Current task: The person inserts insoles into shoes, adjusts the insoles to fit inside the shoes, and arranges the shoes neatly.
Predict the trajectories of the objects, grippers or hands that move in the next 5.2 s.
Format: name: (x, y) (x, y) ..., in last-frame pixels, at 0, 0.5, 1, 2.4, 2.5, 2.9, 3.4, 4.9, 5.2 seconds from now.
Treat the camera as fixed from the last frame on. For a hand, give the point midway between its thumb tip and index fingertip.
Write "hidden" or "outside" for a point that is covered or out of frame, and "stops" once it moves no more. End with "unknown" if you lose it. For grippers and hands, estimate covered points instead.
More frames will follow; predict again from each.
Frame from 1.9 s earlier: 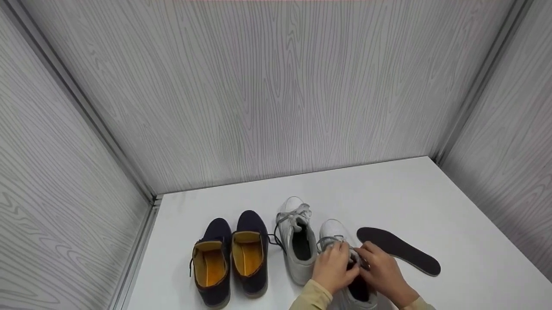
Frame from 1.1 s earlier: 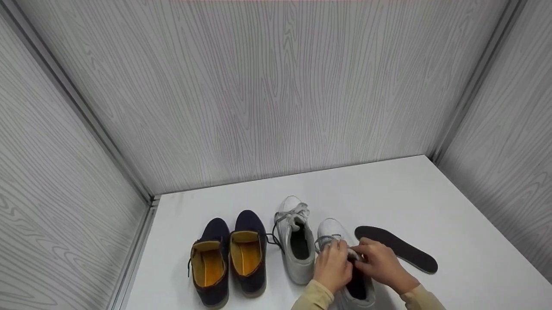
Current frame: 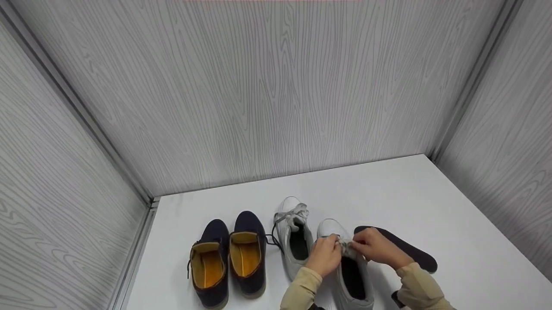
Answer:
dark insole: (398, 245) (398, 245) (398, 245) (398, 245) (398, 245) (391, 245) (390, 244) (375, 228) (368, 233)
right hand: (350, 244) (351, 243) (352, 244) (382, 225) (383, 229) (382, 243) (385, 243) (374, 226) (368, 230)

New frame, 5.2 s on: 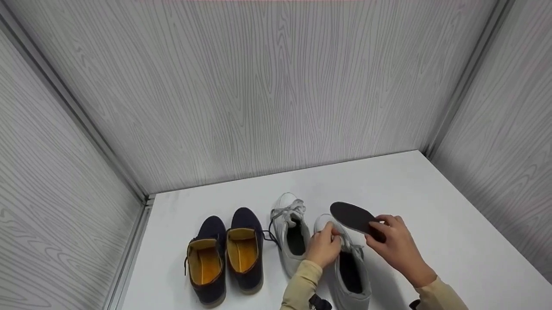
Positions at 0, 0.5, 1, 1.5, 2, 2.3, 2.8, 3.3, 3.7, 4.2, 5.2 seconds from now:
white sneaker with grey laces: (345, 261) (346, 263) (343, 272) (343, 272) (343, 272) (343, 272) (339, 264) (340, 264) (342, 262) stops
dark insole: (369, 226) (365, 232) (360, 244) (354, 251) (352, 253) (355, 254) (363, 260) (363, 271) (358, 284) (354, 281) (353, 284)
left hand: (333, 230) (330, 228) (322, 211) (322, 210) (322, 210) (325, 210) (336, 224) (339, 232) stops
right hand: (364, 225) (359, 231) (354, 239) (344, 241) (339, 241) (341, 241) (350, 245) (358, 270) (357, 291) (355, 286) (346, 272)

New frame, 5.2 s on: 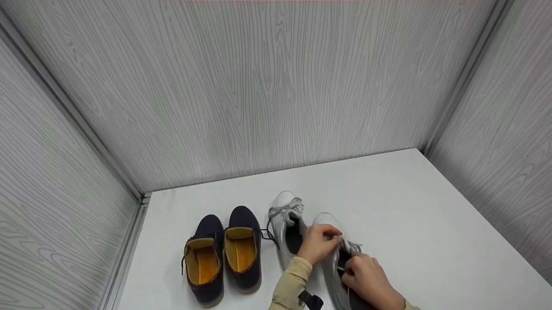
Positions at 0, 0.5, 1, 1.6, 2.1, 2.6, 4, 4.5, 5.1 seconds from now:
dark insole: (352, 283) (347, 278) (349, 276) (347, 271) (344, 264) hidden hidden hidden hidden
right hand: (344, 271) (341, 268) (346, 288) (351, 286) (345, 274) (341, 269) (346, 275) stops

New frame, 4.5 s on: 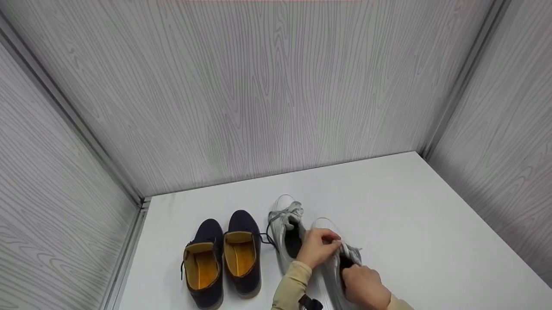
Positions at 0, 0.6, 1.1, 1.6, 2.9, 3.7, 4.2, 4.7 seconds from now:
left hand: (336, 236) (336, 236) (335, 237) (336, 236) (336, 237) (331, 259) (330, 263) (331, 255)
right hand: (345, 280) (347, 281) (347, 281) (347, 281) (346, 267) (348, 263) (347, 260) (350, 253)

